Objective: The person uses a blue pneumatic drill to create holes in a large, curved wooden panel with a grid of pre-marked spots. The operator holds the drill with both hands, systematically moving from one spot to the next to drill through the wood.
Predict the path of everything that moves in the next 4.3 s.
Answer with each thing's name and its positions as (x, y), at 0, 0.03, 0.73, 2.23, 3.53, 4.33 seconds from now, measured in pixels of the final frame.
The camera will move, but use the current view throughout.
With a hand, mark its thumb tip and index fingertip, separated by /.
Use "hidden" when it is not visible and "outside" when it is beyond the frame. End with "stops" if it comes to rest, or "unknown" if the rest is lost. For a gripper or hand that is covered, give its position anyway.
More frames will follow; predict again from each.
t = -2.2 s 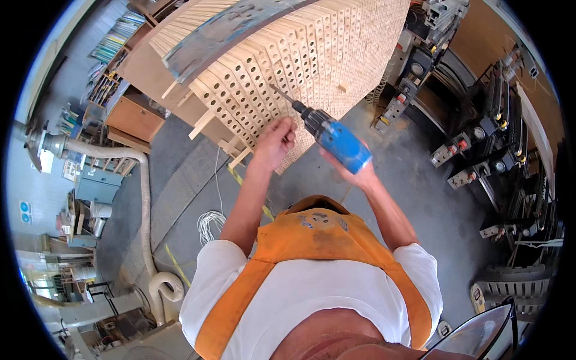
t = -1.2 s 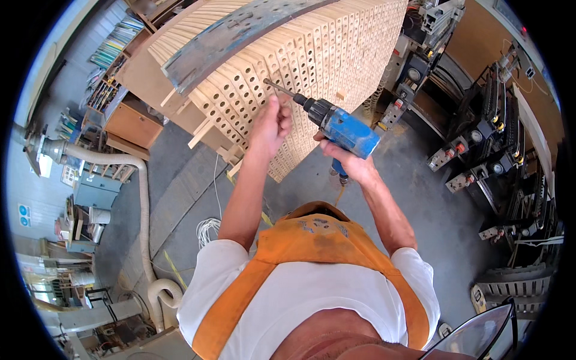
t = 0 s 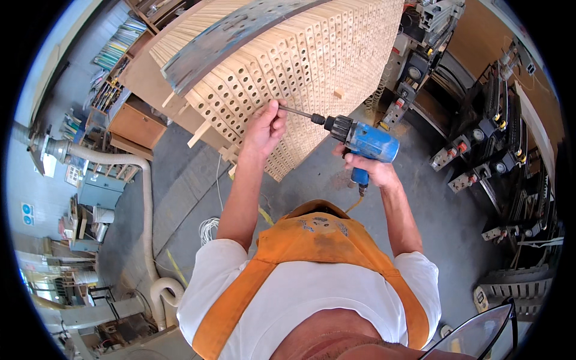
blue pneumatic drill: (364, 141) (365, 141) (340, 123) (365, 140) (348, 113) (376, 144)
left hand: (274, 101)/(284, 102) (277, 102)/(287, 104) (298, 134)/(301, 124) (287, 90)/(298, 93) (319, 218)/(320, 215) (322, 211)/(323, 210)
right hand: (345, 158)/(343, 143) (348, 158)/(344, 143) (323, 137)/(322, 124) (349, 153)/(347, 140) (332, 127)/(332, 113) (361, 154)/(361, 141)

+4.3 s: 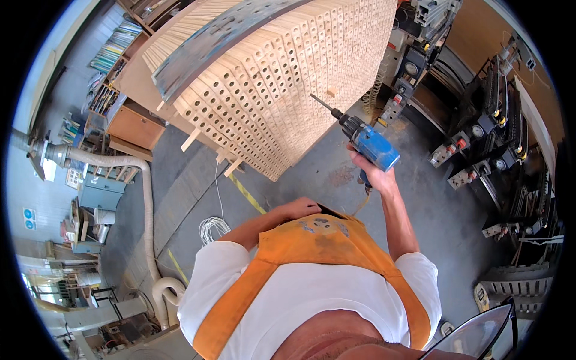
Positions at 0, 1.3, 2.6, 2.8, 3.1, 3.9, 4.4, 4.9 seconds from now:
blue pneumatic drill: (369, 144) (372, 159) (352, 113) (349, 113) (350, 117) (359, 105) stops
handful of dark metal screws: hidden (297, 130) (292, 137) (292, 147) (282, 130) (291, 87) (309, 134) (309, 139)
left hand: (318, 211)/(319, 210) (305, 110)/(310, 112) (296, 121)/(307, 123) (300, 130)/(309, 130) (288, 108)/(296, 105) (285, 64)/(297, 61) (312, 119)/(319, 121) (309, 124)/(316, 128)
right hand: (353, 155)/(354, 141) (363, 173)/(363, 156) (329, 124)/(329, 113) (328, 124)/(328, 112) (331, 127)/(333, 112) (340, 117)/(338, 108) (338, 121)/(337, 107) (338, 124)/(338, 105)

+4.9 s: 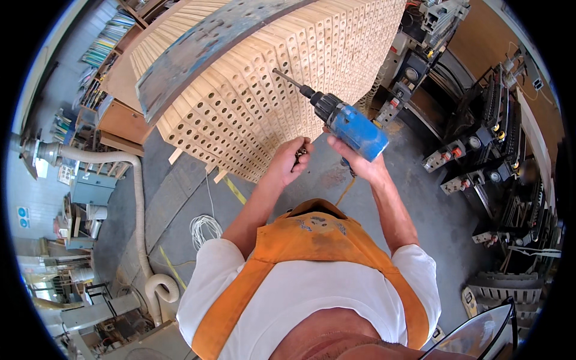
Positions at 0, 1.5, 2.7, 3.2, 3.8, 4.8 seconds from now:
blue pneumatic drill: (351, 127) (363, 111) (392, 136) (389, 121) (365, 101) (391, 123)
handful of dark metal screws: (301, 154) (298, 98) (289, 109) (295, 82) (303, 115) (285, 93)
left hand: (301, 138)/(308, 142) (296, 74)/(309, 76) (291, 79)/(303, 80) (294, 56)/(306, 51) (304, 93)/(313, 97) (280, 66)/(293, 68)
right hand: (332, 144)/(334, 124) (341, 124)/(341, 109) (371, 150)/(368, 128) (364, 131)/(362, 116) (343, 115)/(342, 103) (368, 138)/(365, 117)

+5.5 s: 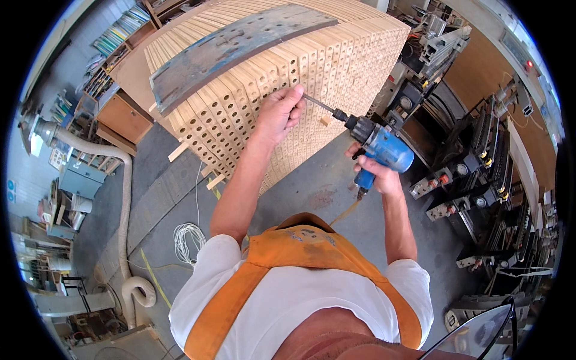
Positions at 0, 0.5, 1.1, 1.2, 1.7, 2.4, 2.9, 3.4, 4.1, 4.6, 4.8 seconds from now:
blue pneumatic drill: (381, 147) (361, 126) (356, 125) (357, 124) (364, 146) (356, 136) (350, 133) (355, 131) (365, 156) (346, 136) (341, 136)
handful of dark metal screws: (293, 112) (292, 99) (310, 163) (308, 163) (277, 120) (288, 105) (302, 142) (294, 134) (281, 115) (279, 124) (292, 148)
left hand: (298, 87)/(304, 96) (285, 74)/(300, 72) (314, 145)/(324, 150) (313, 144)/(322, 149) (278, 96)/(289, 94) (285, 83)/(297, 77) (306, 123)/(314, 128) (295, 112)/(304, 115) (281, 88)/(294, 97) (280, 103)/(291, 103) (294, 125)/(303, 131)
right hand: (359, 158)/(358, 140) (336, 137)/(336, 123) (334, 137)/(333, 125) (334, 136)/(334, 124) (340, 158)/(344, 143) (332, 145)/(332, 131) (330, 143)/(331, 132) (332, 141)/(332, 130) (341, 166)/(341, 150) (324, 149)/(323, 136) (322, 149)/(323, 135)

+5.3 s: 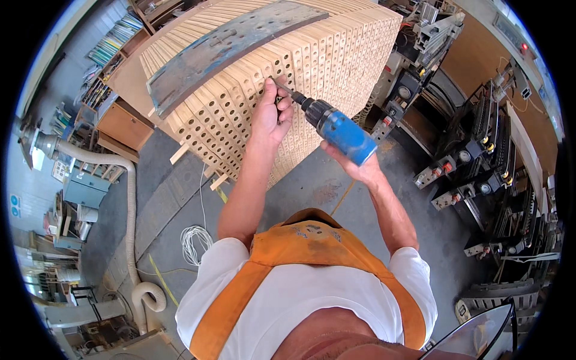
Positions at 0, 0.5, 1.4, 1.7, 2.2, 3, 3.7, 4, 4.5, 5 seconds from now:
blue pneumatic drill: (340, 133) (357, 130) (357, 111) (354, 115) (355, 112) (368, 148) (339, 148) (333, 144) (327, 143) (334, 132)
handful of dark metal screws: (278, 103) (280, 100) (293, 164) (302, 187) (296, 130) (271, 130) (254, 125) (258, 118) (286, 164) (279, 151)
left hand: (268, 80)/(285, 80) (269, 77)/(284, 79) (294, 145)/(302, 148) (306, 174)/(312, 177) (302, 107)/(310, 106) (271, 106)/(283, 108) (248, 99)/(262, 93) (251, 97)/(264, 92) (286, 145)/(297, 148) (273, 99)/(279, 97)
right hand: (325, 144)/(326, 129) (332, 142)/(331, 129) (333, 123)/(332, 113) (331, 129)/(331, 116) (332, 126)/(332, 113) (348, 164)/(344, 144) (318, 162)/(314, 145) (308, 158)/(306, 144) (309, 158)/(307, 142) (312, 149)/(310, 138)

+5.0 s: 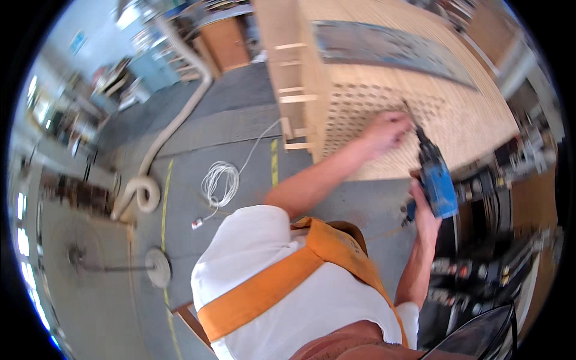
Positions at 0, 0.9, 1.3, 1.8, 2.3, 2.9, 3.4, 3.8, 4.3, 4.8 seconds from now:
blue pneumatic drill: (436, 178) (432, 206) (432, 211) (421, 188) (416, 186) (418, 203) (437, 207) (425, 185) (427, 178) (424, 173)
handful of dark metal screws: (379, 160) (386, 132) (380, 138) (382, 125) (367, 174) (359, 135) (374, 136) (383, 119) (372, 181) (376, 169)
left hand: (405, 118)/(410, 120) (398, 110)/(404, 117) (394, 120)/(399, 130) (388, 104)/(399, 108) (380, 162)/(385, 168) (372, 114)/(379, 120) (386, 118)/(393, 127) (389, 97)/(401, 100) (384, 169)/(387, 177) (391, 155)/(393, 165)
right hand: (412, 179)/(416, 169) (408, 201)/(416, 190) (410, 209)/(418, 192) (398, 184)/(405, 172) (395, 184)/(403, 171) (396, 201)/(407, 184) (415, 210)/(418, 193) (402, 182)/(410, 169) (404, 181)/(409, 170) (402, 176)/(409, 165)

